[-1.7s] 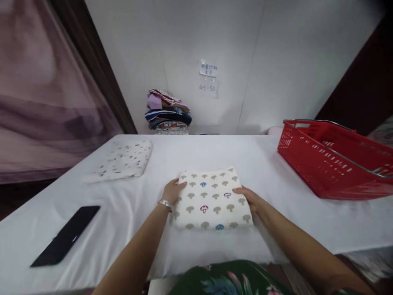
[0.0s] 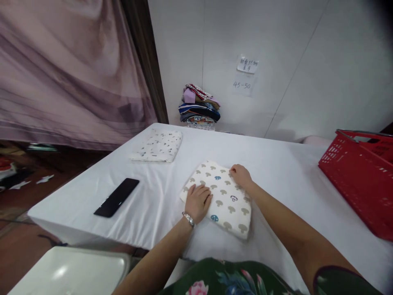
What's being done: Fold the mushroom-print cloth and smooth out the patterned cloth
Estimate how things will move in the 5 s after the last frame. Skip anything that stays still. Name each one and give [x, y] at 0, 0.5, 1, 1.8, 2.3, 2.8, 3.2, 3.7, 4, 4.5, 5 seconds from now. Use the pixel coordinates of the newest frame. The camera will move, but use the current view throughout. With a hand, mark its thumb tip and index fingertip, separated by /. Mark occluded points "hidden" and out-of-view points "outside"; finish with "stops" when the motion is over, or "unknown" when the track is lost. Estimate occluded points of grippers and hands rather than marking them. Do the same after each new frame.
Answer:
white mushroom-print cloth: [219, 197] [218, 197] [217, 197] [217, 198] [219, 197] [213, 186] [214, 188] [212, 179] [212, 177] [213, 178] [215, 186]
left hand: [211, 196]/[213, 194] [210, 196]/[213, 194] [210, 196]/[213, 194] [209, 195]/[213, 195] [190, 188]/[185, 183] [193, 157]/[191, 154] [221, 179]/[221, 181] [232, 175]/[227, 175] [234, 172]/[229, 175] [234, 176]/[233, 179] [221, 178]/[218, 169]
right hand: [232, 171]/[231, 173] [222, 166]/[223, 169] [215, 162]/[215, 165] [210, 160]/[212, 162] [219, 168]/[221, 169] [232, 175]/[236, 182] [242, 181]/[240, 183] [241, 183]/[237, 182] [240, 183]/[236, 181] [239, 183]/[236, 179] [237, 189]/[234, 179]

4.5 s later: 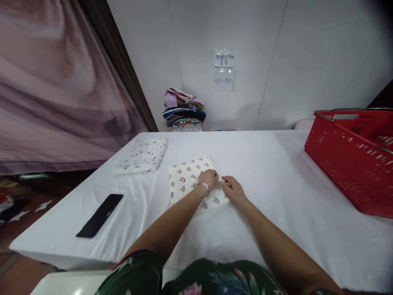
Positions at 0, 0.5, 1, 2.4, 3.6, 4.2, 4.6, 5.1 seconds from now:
white mushroom-print cloth: [193, 181] [197, 189] [191, 188] [198, 189] [195, 188] stops
left hand: [217, 176]/[218, 178] [205, 179]/[202, 171] [203, 187]/[205, 174] [176, 177]/[174, 172] [207, 208]/[206, 199] [221, 200]/[222, 197] [224, 206]/[224, 197] [226, 201]/[222, 198]
right hand: [222, 182]/[220, 178] [221, 188]/[218, 179] [188, 182]/[190, 166] [209, 170]/[214, 163] [232, 205]/[231, 204] [230, 203]/[226, 199] [229, 202]/[228, 201] [231, 204]/[229, 198]

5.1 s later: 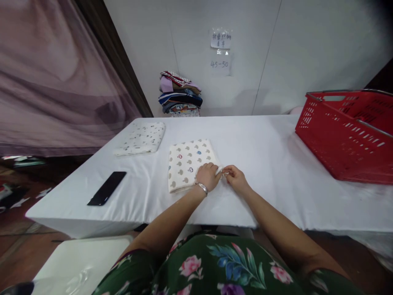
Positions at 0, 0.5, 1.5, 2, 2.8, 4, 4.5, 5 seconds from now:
left hand: [221, 173]/[218, 171] [218, 173]/[217, 172] [221, 174]/[219, 176] [220, 173]/[220, 174] [219, 170]/[216, 171] [221, 177]/[220, 177] [220, 182]/[222, 175] [179, 188]/[181, 177]

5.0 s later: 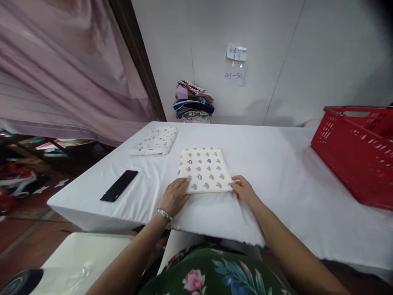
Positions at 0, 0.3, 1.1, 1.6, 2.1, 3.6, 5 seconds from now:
white mushroom-print cloth: [203, 170] [200, 171] [196, 168] [196, 168] [196, 168] [196, 168] [291, 149]
left hand: [187, 193]/[190, 182] [175, 193]/[183, 185] [212, 184]/[210, 171] [212, 185]/[210, 171] [200, 162]/[196, 155] [187, 166]/[184, 167] [253, 162]/[252, 162]
right hand: [232, 184]/[232, 180] [227, 189]/[227, 185] [223, 184]/[222, 178] [207, 165]/[213, 157] [202, 159]/[210, 150] [216, 169]/[214, 170] [313, 140]/[302, 122]

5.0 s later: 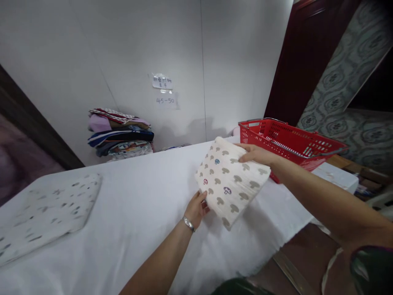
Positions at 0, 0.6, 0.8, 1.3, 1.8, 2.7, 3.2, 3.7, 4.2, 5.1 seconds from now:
white mushroom-print cloth: [230, 178] [301, 100] [304, 108] [297, 127] hidden hidden hidden hidden hidden hidden
white cloth with small scattered motifs: [49, 211] [49, 211] [49, 211] [49, 211] [49, 211] [49, 211] [75, 209] [58, 206] [175, 210] [190, 205]
left hand: [207, 192]/[207, 189] [212, 212]/[212, 209] [212, 212]/[211, 210] [211, 212]/[212, 213] [212, 213]/[213, 213] [130, 212]/[131, 207] [89, 224]/[76, 221] [83, 200]/[86, 195] [162, 221]/[162, 218] [131, 273]/[135, 278]
right hand: [241, 161]/[230, 146] [317, 80]/[319, 69] [318, 93]/[326, 82] [292, 122]/[297, 110] unknown

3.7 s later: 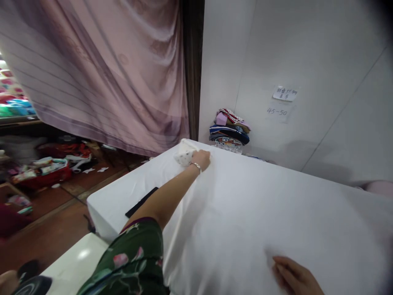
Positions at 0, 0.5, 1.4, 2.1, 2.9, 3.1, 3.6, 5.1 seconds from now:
white cloth with small scattered motifs: [186, 155] [245, 217] [259, 226] [259, 229] [261, 241] [277, 259] [304, 290] hidden
left hand: [208, 163]/[209, 160] [252, 223]/[251, 219] [220, 238]/[217, 242] [230, 186]/[230, 187] outside [252, 221]/[254, 208] [237, 176]/[240, 174] unknown

